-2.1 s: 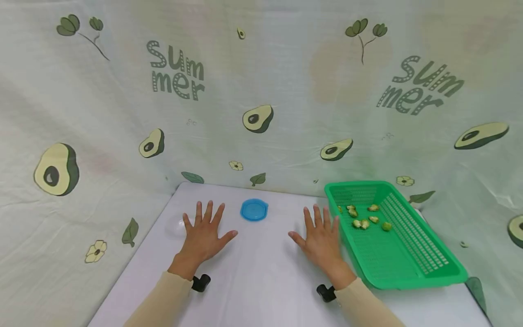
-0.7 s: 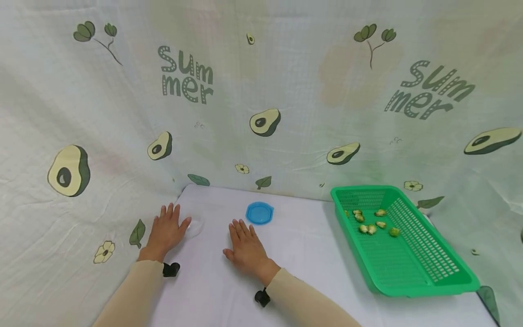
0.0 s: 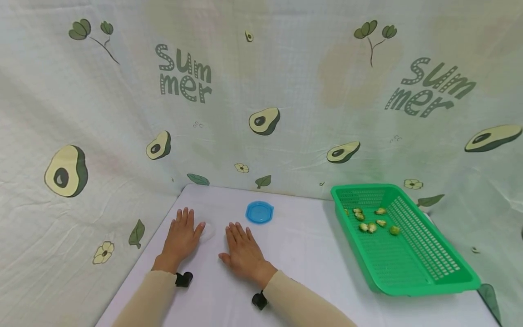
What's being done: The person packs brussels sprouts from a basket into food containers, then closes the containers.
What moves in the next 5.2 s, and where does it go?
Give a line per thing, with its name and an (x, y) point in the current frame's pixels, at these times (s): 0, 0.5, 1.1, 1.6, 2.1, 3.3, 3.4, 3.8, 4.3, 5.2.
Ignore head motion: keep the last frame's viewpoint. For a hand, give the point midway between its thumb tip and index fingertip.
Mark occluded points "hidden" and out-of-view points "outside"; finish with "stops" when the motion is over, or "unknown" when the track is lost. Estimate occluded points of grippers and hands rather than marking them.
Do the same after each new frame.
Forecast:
clear round plastic container: (203, 230) (228, 238) (261, 244) (277, 250) (284, 251) (282, 252) (282, 252) (282, 252) (280, 251) (277, 254)
left hand: (194, 220) (219, 225) (256, 238) (273, 247) (281, 249) (269, 247) (269, 245) (268, 242) stops

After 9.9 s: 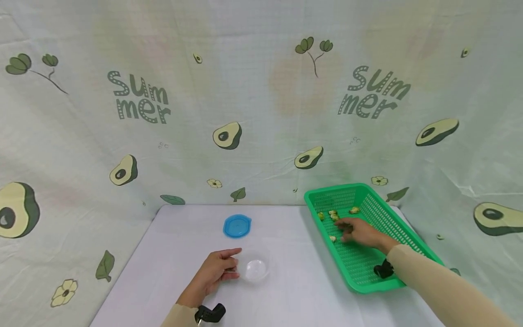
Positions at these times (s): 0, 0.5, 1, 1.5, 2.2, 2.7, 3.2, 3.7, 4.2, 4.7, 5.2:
green brussels sprout: (333, 239) (337, 243) (337, 240) (341, 229) (347, 214) (347, 210) (340, 209) (327, 210) (315, 213) (301, 221) (282, 230)
right hand: (342, 235) (336, 245) (339, 243) (344, 231) (351, 217) (353, 211) (346, 209) (334, 211) (320, 216) (306, 224) (286, 234)

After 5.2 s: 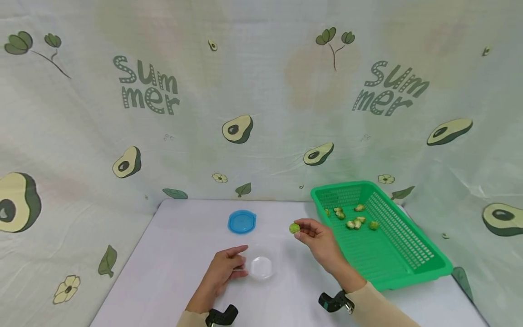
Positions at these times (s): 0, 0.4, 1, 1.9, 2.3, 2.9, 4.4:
green brussels sprout: (294, 228) (279, 238) (263, 246) (260, 251) (259, 252) (271, 270) (271, 270)
right hand: (297, 231) (281, 242) (263, 249) (261, 254) (260, 255) (261, 254) (270, 241)

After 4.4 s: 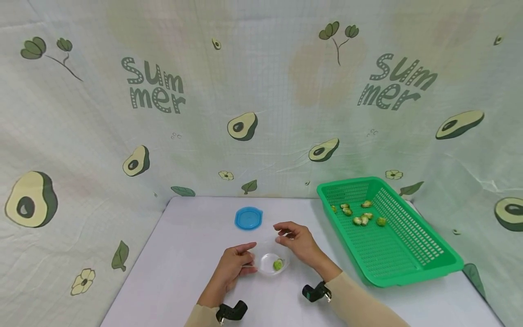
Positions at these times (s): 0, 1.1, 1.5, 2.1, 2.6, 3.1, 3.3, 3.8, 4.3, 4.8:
right hand: (276, 237) (296, 221) (323, 205) (358, 192) (359, 201) (360, 210) (361, 214) (361, 218) (367, 227) (366, 230)

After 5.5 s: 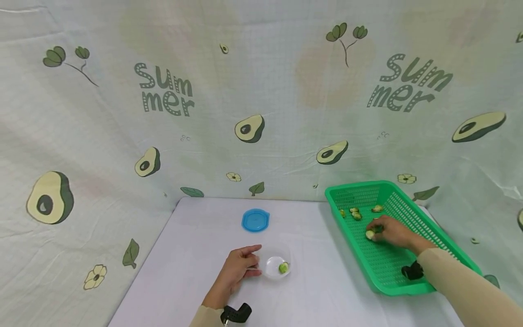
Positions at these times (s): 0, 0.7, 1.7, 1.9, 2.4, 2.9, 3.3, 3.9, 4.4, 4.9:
pale green brussels sprout: (370, 234) (369, 222) (373, 215) (372, 214) (365, 213) (354, 214) (346, 216) (331, 220) (316, 226) (299, 236)
right hand: (374, 238) (372, 223) (377, 216) (376, 214) (371, 214) (361, 217) (351, 219) (337, 224) (320, 230) (302, 240)

